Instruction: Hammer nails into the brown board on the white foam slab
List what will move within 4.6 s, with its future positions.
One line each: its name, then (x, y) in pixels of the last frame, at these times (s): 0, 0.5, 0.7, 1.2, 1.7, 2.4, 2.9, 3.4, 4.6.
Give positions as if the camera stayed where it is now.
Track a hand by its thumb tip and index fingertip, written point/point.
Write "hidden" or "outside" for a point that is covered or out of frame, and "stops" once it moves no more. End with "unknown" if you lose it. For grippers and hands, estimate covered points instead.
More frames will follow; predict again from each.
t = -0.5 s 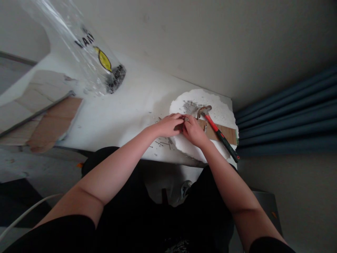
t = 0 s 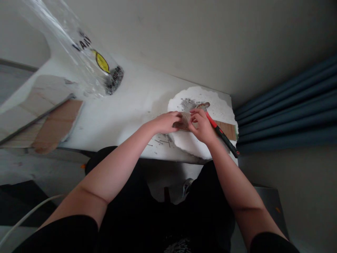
left hand: (178, 130)/(181, 127) (159, 115)/(161, 111) (170, 126)/(172, 120) (178, 129)/(178, 121) (178, 130)/(179, 123) (173, 126)/(178, 124) (176, 127)/(178, 122) (169, 119)/(171, 114) (161, 143)/(162, 143)
right hand: (190, 123)/(191, 124) (182, 128)/(180, 128) (184, 127)/(183, 129) (180, 126)/(179, 127) (188, 121)/(189, 122) (179, 126)/(178, 127) (186, 119)/(185, 120) (164, 147)/(164, 148) (216, 132)/(218, 130)

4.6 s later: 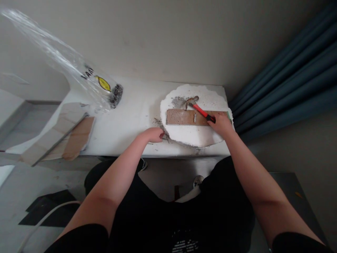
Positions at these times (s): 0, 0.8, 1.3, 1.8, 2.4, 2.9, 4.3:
claw hammer with red and black handle: (204, 114) (203, 113) (204, 113) (203, 113) (203, 109) (193, 113) (190, 118)
left hand: (160, 140)/(161, 140) (171, 120)/(170, 118) (170, 120)/(170, 118) (170, 120)/(170, 118) (170, 121)/(171, 113) (170, 122)/(169, 111) (170, 122)/(168, 110)
right hand: (209, 121)/(211, 118) (207, 118)/(209, 116) (207, 118)/(208, 116) (207, 118)/(209, 116) (206, 113)/(208, 116) (199, 128)/(195, 114) (198, 134)/(193, 118)

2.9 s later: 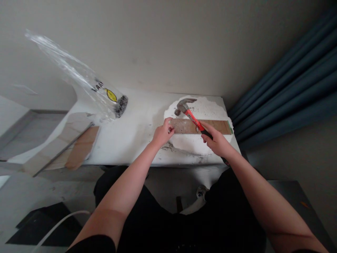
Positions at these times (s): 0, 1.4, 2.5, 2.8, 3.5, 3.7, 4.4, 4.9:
claw hammer with red and black handle: (196, 123) (194, 128) (193, 132) (192, 132) (191, 134) (190, 137) (197, 131) (197, 132)
left hand: (173, 131)/(173, 121) (173, 132)/(171, 120) (173, 132)/(171, 122) (173, 132)/(172, 124) (166, 130)/(168, 123) (162, 129)/(164, 123) (162, 150)/(163, 149) (160, 140)/(162, 140)
right hand: (202, 137)/(198, 124) (201, 143)/(196, 128) (201, 143)/(194, 130) (200, 143)/(194, 130) (198, 145)/(192, 132) (198, 145)/(192, 134) (204, 140)/(199, 130) (203, 141)/(198, 130)

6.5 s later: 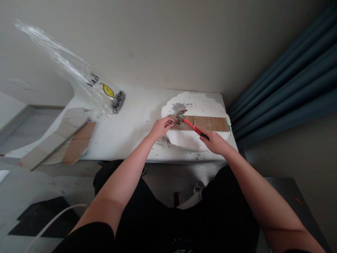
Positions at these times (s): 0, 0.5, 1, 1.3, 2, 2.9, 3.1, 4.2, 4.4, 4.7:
claw hammer with red and black handle: (194, 127) (194, 127) (190, 127) (189, 127) (188, 129) (190, 127) (189, 129) stops
left hand: (173, 126)/(175, 123) (173, 126)/(175, 123) (173, 127)/(170, 118) (172, 127)/(170, 118) (172, 128)/(169, 119) (173, 127)/(171, 126) (173, 127)/(171, 127) (161, 125)/(161, 120) (157, 131)/(158, 131) (157, 131)/(158, 132)
right hand: (200, 137)/(195, 127) (201, 137)/(195, 126) (199, 137)/(192, 125) (198, 138)/(192, 127) (197, 140)/(191, 128) (198, 139)/(192, 127) (198, 140)/(192, 128) (195, 142)/(190, 131) stops

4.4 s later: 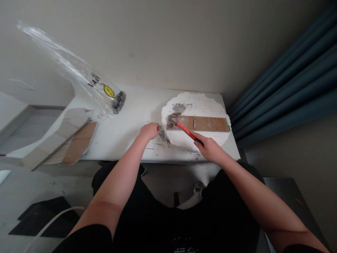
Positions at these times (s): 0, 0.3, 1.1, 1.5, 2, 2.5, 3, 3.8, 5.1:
claw hammer with red and black handle: (188, 132) (188, 131) (206, 123) stops
left hand: (157, 131)/(158, 131) (157, 132)/(158, 132) (159, 146)/(160, 145) (158, 146)/(160, 144) (158, 147)/(160, 144) (159, 148)/(161, 144) (159, 148)/(160, 144) (159, 148)/(161, 144) (160, 144)/(161, 143)
right hand: (196, 142)/(190, 131) (195, 142)/(190, 130) (209, 131)/(206, 121) (209, 131)/(206, 121) (208, 131)/(206, 121) stops

